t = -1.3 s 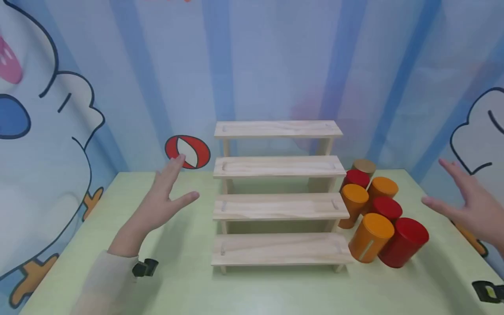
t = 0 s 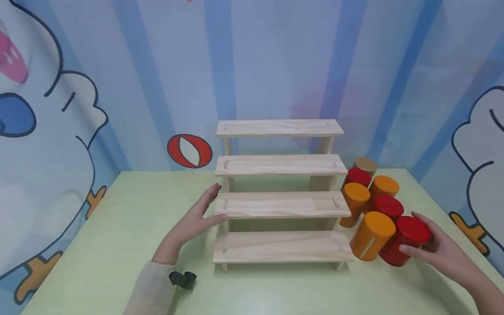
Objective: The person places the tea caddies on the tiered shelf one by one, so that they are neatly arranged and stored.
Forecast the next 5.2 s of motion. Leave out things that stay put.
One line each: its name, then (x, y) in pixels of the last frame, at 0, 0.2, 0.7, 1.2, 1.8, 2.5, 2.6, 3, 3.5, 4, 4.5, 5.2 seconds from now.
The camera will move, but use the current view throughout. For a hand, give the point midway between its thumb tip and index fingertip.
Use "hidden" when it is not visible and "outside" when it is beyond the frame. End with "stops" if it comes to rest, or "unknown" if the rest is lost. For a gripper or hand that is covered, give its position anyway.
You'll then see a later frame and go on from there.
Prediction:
red tea caddy: (405, 241) (406, 240) (408, 239) (435, 210) (396, 161) (306, 140) (298, 139) (273, 137) (261, 141) stops
right hand: (393, 222) (392, 223) (397, 221) (425, 196) (388, 149) (301, 128) (293, 126) (269, 127) (256, 130) stops

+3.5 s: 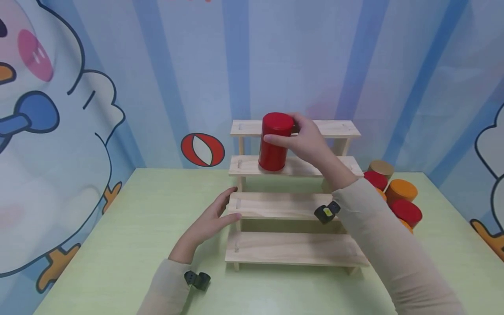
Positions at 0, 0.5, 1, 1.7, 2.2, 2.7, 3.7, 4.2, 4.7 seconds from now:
orange tea caddy: (406, 227) (406, 227) (406, 227) (406, 227) (406, 227) (406, 227) (406, 227) (406, 227) (389, 241)
right hand: (270, 130) (269, 133) (268, 133) (268, 133) (275, 127) (325, 118) (414, 190) (399, 217) (392, 224)

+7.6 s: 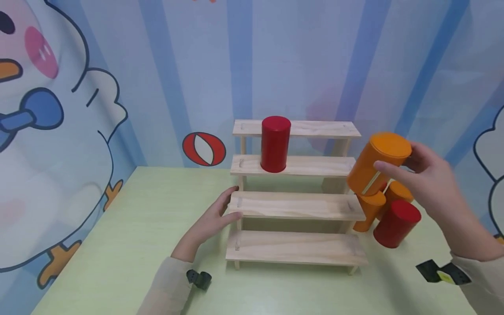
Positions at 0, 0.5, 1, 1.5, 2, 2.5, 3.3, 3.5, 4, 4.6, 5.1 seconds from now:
orange tea caddy: (378, 164) (352, 144) (328, 136) (316, 138) (312, 142) stops
right hand: (373, 152) (349, 133) (325, 126) (313, 128) (309, 130) (308, 132) (325, 126) (341, 128) (380, 147) (404, 181) (402, 196)

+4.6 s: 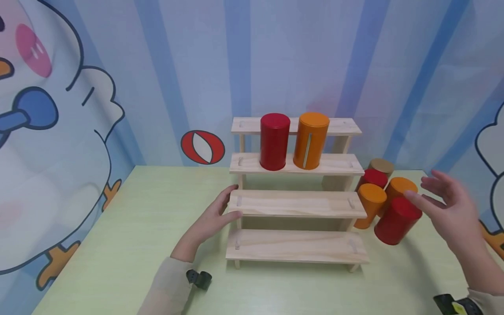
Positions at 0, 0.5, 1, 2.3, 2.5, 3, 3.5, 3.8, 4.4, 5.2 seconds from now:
red tea caddy: (397, 220) (397, 220) (399, 221) (403, 219) (410, 214) (421, 196) (406, 175) (383, 171) (332, 171) (288, 174)
right hand: (405, 178) (403, 193) (397, 203) (397, 203) (402, 199) (410, 182) (397, 163) (376, 159) (327, 158) (284, 161)

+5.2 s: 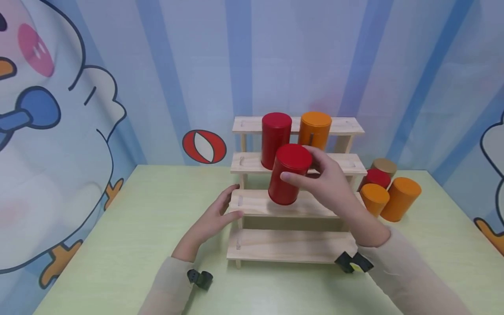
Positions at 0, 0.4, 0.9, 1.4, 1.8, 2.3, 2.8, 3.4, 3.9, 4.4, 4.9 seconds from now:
red tea caddy: (289, 174) (276, 180) (272, 183) stops
right hand: (286, 160) (273, 166) (268, 169) (266, 169) (266, 169) (266, 169) (269, 168) (313, 152) (367, 150) (407, 153) (409, 162)

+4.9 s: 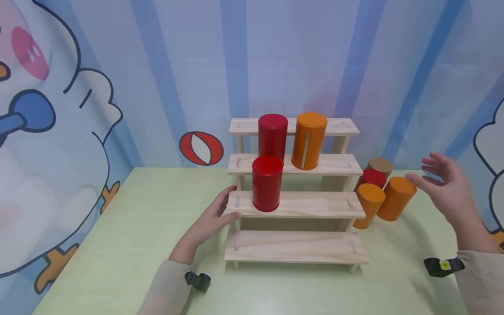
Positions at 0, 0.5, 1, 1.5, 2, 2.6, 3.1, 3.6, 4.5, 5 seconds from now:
orange tea caddy: (397, 199) (397, 199) (397, 199) (396, 199) (396, 199) (399, 197) (412, 185) (409, 178) (366, 178) (335, 179)
right hand: (405, 162) (400, 173) (394, 179) (391, 183) (390, 184) (396, 180) (410, 169) (407, 160) (367, 160) (338, 162)

